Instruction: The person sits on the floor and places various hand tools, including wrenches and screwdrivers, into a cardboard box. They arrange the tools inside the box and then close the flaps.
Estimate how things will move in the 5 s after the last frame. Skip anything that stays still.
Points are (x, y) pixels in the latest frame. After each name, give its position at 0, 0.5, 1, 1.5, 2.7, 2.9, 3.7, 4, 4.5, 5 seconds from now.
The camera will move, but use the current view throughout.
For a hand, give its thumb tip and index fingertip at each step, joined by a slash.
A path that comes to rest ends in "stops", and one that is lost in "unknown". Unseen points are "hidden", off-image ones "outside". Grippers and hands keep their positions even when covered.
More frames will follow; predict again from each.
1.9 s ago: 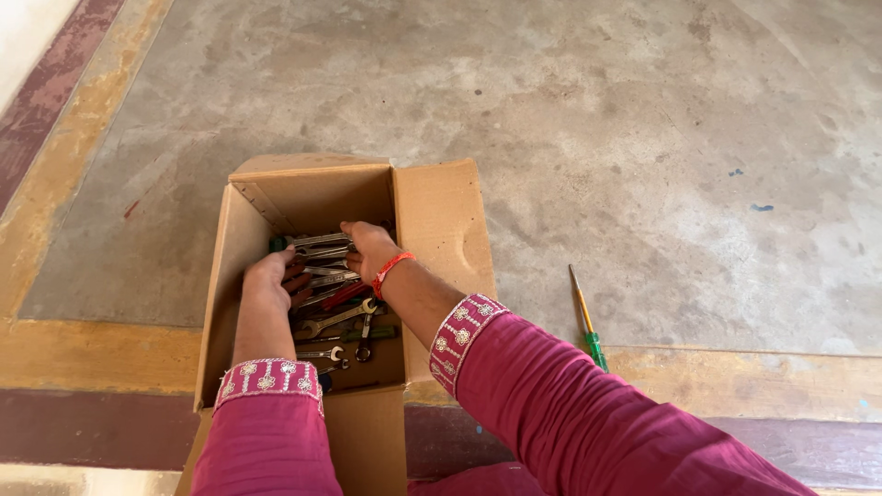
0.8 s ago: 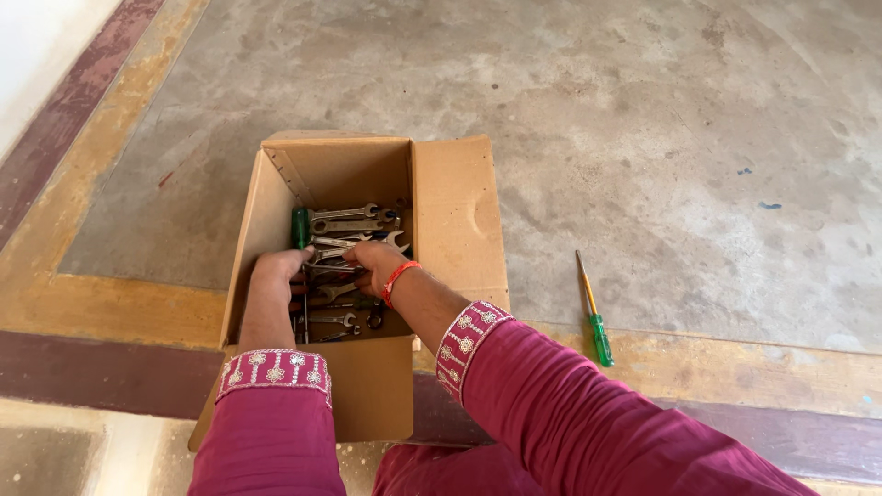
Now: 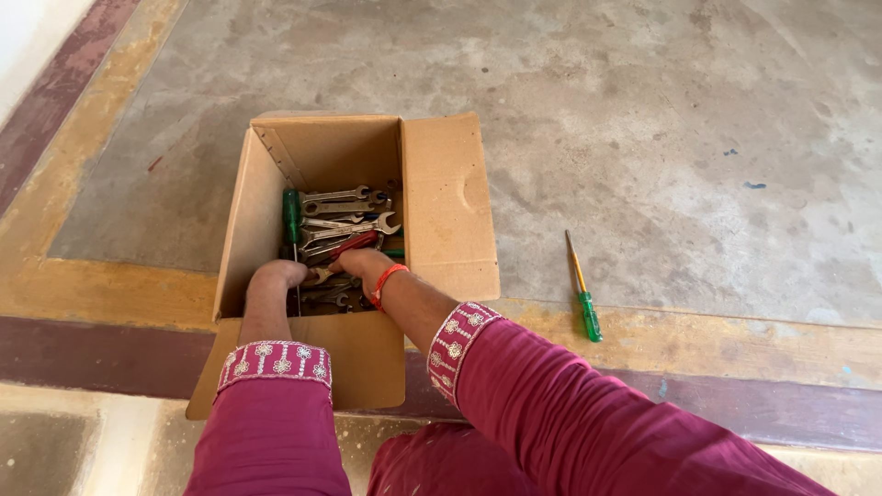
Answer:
left hand: (313, 273)/(294, 278) (292, 249)/(280, 268) (293, 249)/(280, 267) (301, 245)/(287, 262) (300, 226)/(293, 233) (319, 209)/(319, 217) (318, 255)/(308, 253) (331, 257)/(316, 248) (408, 255)/(399, 248) (513, 259)/(493, 252)
right hand: (329, 266)/(356, 269) (346, 258)/(351, 265) (333, 263)/(349, 268) (326, 270)/(345, 276) (311, 243)/(332, 240) (319, 248)/(338, 241) (354, 264)/(373, 231) (378, 269)/(395, 231) (465, 260)/(456, 227) (570, 257)/(550, 238)

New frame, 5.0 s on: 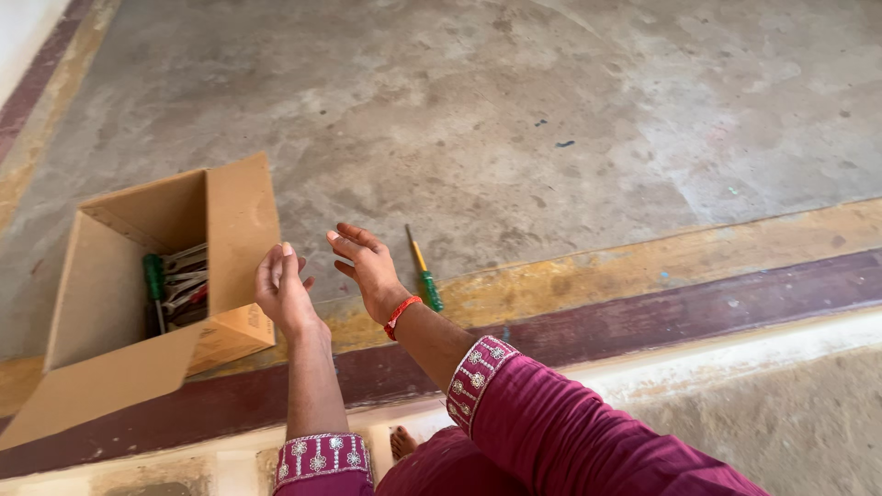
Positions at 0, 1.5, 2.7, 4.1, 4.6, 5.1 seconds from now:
green screwdriver with yellow shaft: (423, 269) (423, 269) (395, 279) (357, 251) (333, 238) (295, 233)
left hand: (287, 248)/(282, 249) (372, 255)/(371, 276) (394, 286)/(395, 282) (358, 275)/(356, 251) (335, 257)/(333, 235) (298, 257)/(295, 231)
right hand: (333, 234)/(338, 227) (393, 248)/(411, 257) (394, 272)/(390, 269) (362, 261)/(358, 248) (341, 247)/(337, 244) (307, 248)/(300, 236)

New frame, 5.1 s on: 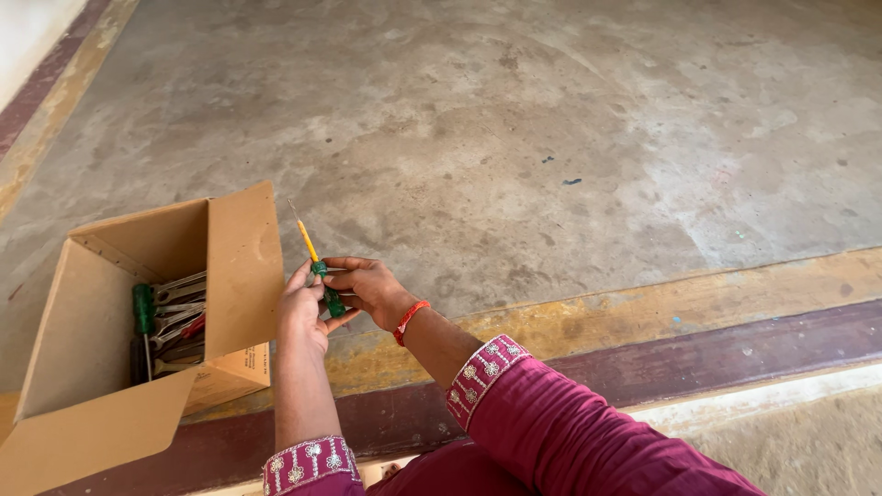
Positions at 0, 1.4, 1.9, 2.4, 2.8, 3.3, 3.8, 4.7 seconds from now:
green screwdriver with yellow shaft: (317, 262) (244, 253) (200, 262) (172, 251) (181, 256) (182, 255) (190, 263) (201, 286)
left hand: (317, 285)/(315, 259) (246, 276)/(246, 245) (199, 293)/(203, 258) (169, 268)/(174, 246) (176, 271)/(181, 253) (175, 274)/(181, 254) (178, 299)/(188, 263) (185, 325)/(200, 300)
right hand: (328, 278)/(321, 264) (260, 270)/(252, 250) (213, 285)/(208, 263) (177, 280)/(177, 246) (178, 291)/(180, 251) (183, 303)/(190, 249) (193, 306)/(204, 265) (191, 333)/(209, 293)

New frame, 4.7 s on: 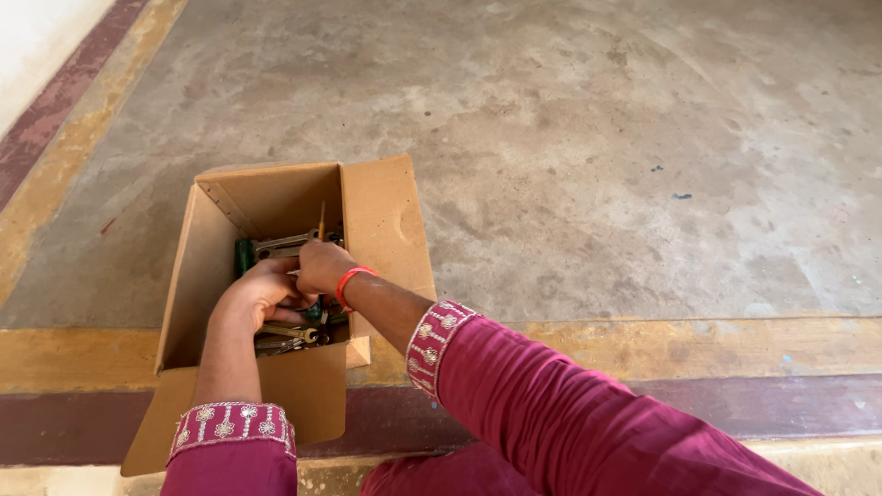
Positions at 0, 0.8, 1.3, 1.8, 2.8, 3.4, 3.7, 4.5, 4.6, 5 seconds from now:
cardboard box: (276, 273) (276, 273) (276, 273) (276, 273) (264, 291) (267, 290) (277, 292) stops
left hand: (310, 294)/(318, 269) (302, 288)/(310, 294) (298, 268)/(311, 289) (285, 281)/(279, 268) (247, 368)/(154, 332) (199, 356)/(152, 290) (186, 346)/(174, 277) (252, 318)/(234, 294) (263, 317)/(247, 296) (296, 332)/(278, 326)
right hand: (307, 302)/(320, 261) (299, 336)/(300, 305) (298, 327)/(304, 268) (299, 270)/(283, 250) (333, 210)/(313, 172) (335, 233)/(338, 182) (348, 254)/(367, 199) (325, 288)/(321, 277) (323, 290)/(327, 279) (345, 329)/(343, 313)

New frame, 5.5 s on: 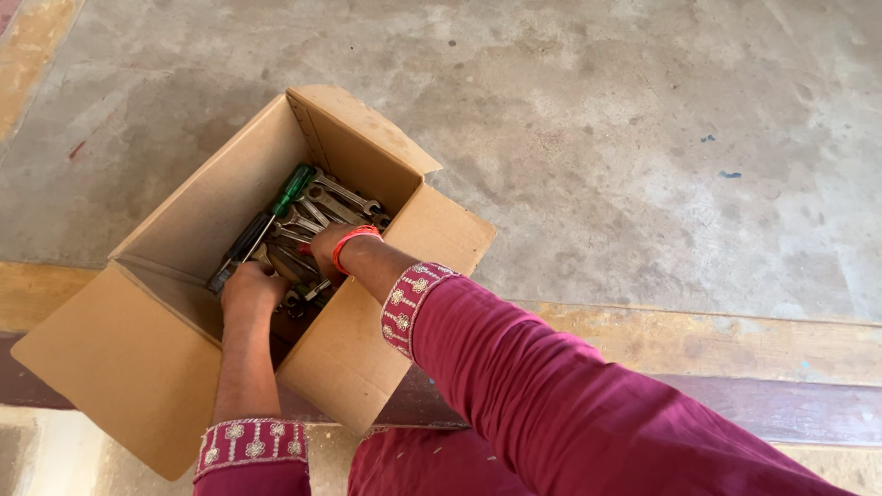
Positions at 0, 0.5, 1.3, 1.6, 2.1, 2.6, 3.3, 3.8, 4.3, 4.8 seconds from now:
red-handled tool: (307, 249) (307, 249) (307, 249) (307, 249) (313, 265) (324, 271) stops
left hand: (288, 282)/(277, 274) (289, 283)/(278, 275) (292, 284)/(283, 277) (294, 284)/(284, 275) (294, 285)/(284, 278) (296, 282)/(279, 274) (286, 280)/(278, 272) (287, 285)/(289, 282) (309, 295)/(296, 274) (340, 300)/(303, 246)
right hand: (341, 287)/(338, 268) (343, 280)/(334, 253) (352, 274)/(339, 247) (348, 281)/(344, 265) (337, 296)/(339, 277) (338, 256)/(339, 244) (313, 285)/(322, 271) (307, 297)/(310, 293) (305, 271)/(307, 268) (345, 267)/(313, 224)

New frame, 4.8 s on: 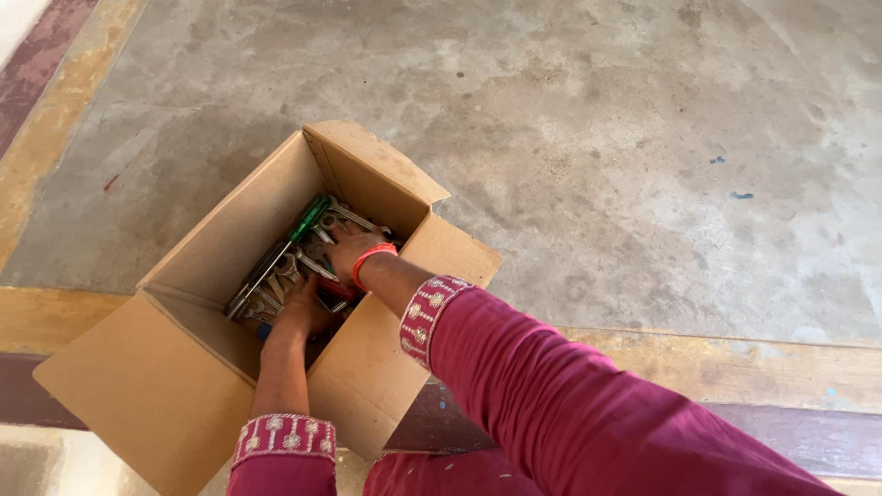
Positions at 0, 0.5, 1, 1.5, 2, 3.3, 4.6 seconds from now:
cardboard box: (289, 282) (289, 282) (289, 282) (289, 282) (289, 282) (301, 300) (309, 316)
left hand: (348, 320)/(312, 268) (356, 330)/(316, 276) (343, 319)/(290, 272) (303, 304)/(248, 272) (298, 314)/(241, 280) (303, 337)/(250, 324) (285, 347)/(217, 326)
right hand: (352, 288)/(322, 247) (375, 302)/(375, 286) (355, 283)/(342, 241) (346, 252)/(350, 227) (347, 278)/(329, 206) (402, 281)/(420, 242) (396, 315)/(415, 231)

